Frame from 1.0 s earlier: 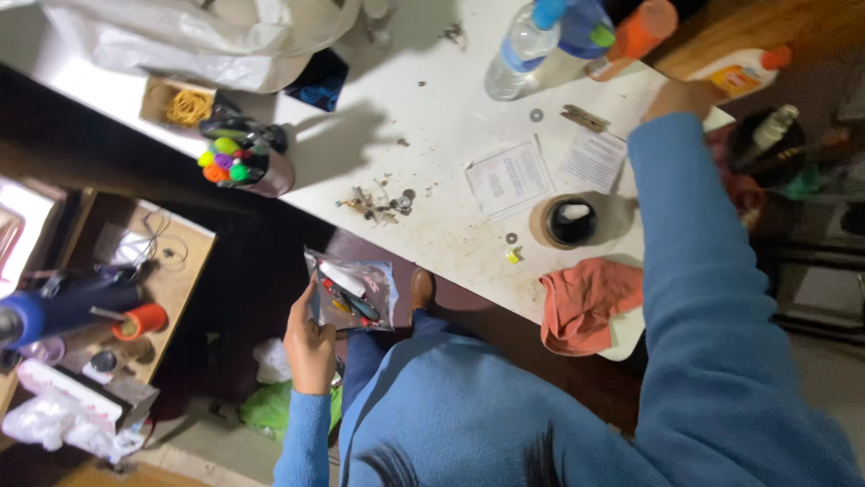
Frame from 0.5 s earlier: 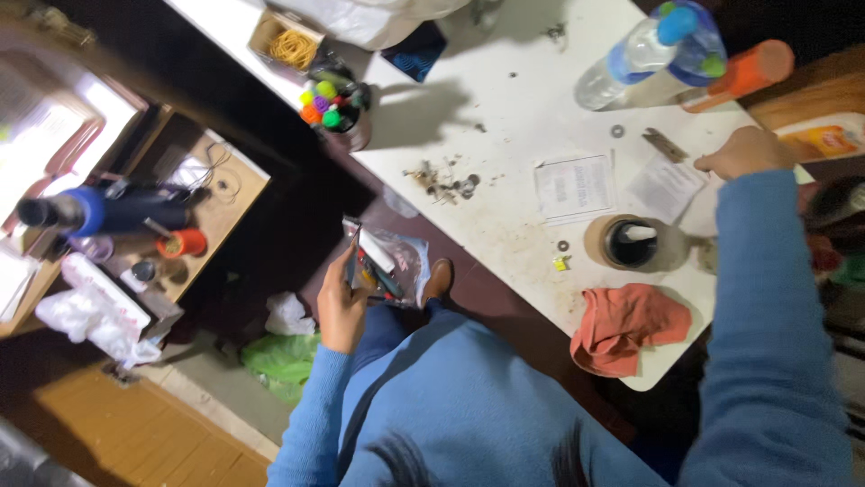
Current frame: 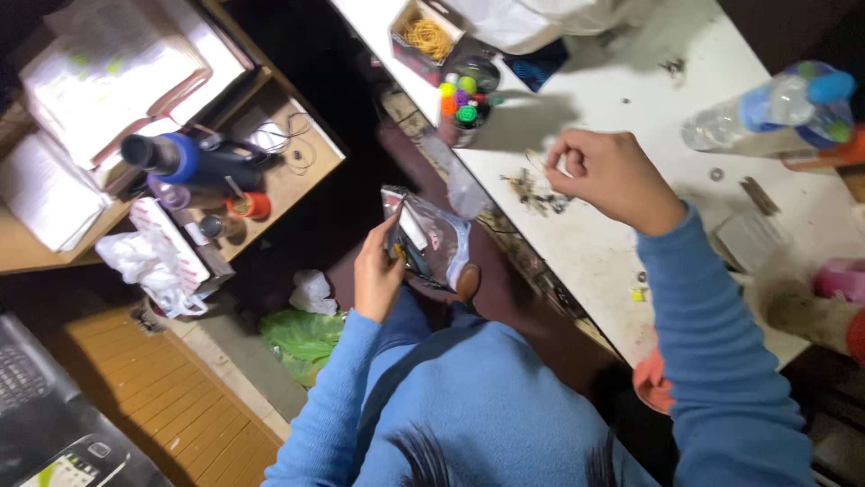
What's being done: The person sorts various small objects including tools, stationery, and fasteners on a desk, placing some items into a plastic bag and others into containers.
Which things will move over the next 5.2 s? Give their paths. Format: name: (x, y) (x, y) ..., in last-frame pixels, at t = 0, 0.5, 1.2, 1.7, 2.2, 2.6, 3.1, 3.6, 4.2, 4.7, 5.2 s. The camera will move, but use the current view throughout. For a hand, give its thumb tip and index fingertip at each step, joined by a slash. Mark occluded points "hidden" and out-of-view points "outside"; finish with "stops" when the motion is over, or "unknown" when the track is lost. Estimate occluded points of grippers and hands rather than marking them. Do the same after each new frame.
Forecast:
clear and black plastic pouch with tools: (426, 241) (365, 212) (367, 204) (421, 239) (451, 252) (463, 276) (535, 316) (634, 330) (864, 433) outside (800, 380)
orange cloth: (651, 381) (651, 381) (651, 381) (651, 381) (698, 358) (711, 368) (694, 352) (770, 382) stops
printed paper slip with border: (664, 224) (664, 224) (664, 224) (664, 224) (664, 224) (664, 224) (664, 224) (664, 224) (664, 224) (664, 224) (641, 223)
left hand: (396, 263)/(394, 216) (342, 247)/(347, 195) (340, 242)/(352, 188) (381, 259)/(395, 217) (419, 269)/(432, 227) (418, 297)/(438, 246) (470, 338)/(510, 280) (628, 360)/(660, 294) (632, 333)/(635, 313) (582, 269)/(588, 258) (621, 208)/(634, 174)
right hand: (549, 183)/(559, 174) (467, 43)/(467, 39) (545, 121)/(542, 120) (630, 320)/(655, 312) (664, 341)/(703, 344) (696, 381)/(726, 354) (658, 326)/(666, 329) (590, 350)/(635, 346) outside (859, 430)/outside (801, 436)/(816, 452)

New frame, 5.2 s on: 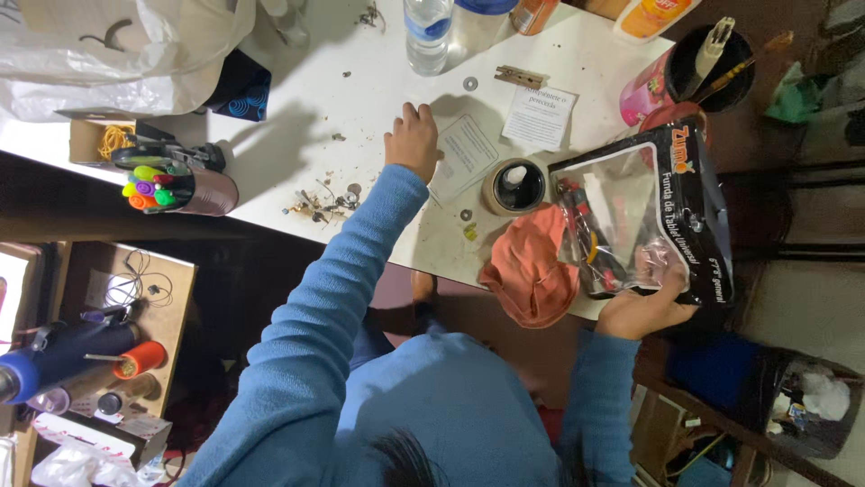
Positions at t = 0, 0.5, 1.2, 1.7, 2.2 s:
printed paper slip with border: (459, 156) (444, 150) (364, 195) (361, 190) (367, 195)
printed paper slip: hidden (469, 180) (452, 173) (459, 171) (442, 138)
left hand: (441, 153)/(425, 118) (419, 156)/(411, 144) (357, 202)/(335, 191) (336, 201)/(327, 191) (336, 200)/(334, 196)
right hand: (680, 263)/(705, 266) (747, 327)/(778, 315) (466, 161)/(487, 123) (471, 153)/(489, 127) (456, 132)/(449, 125)

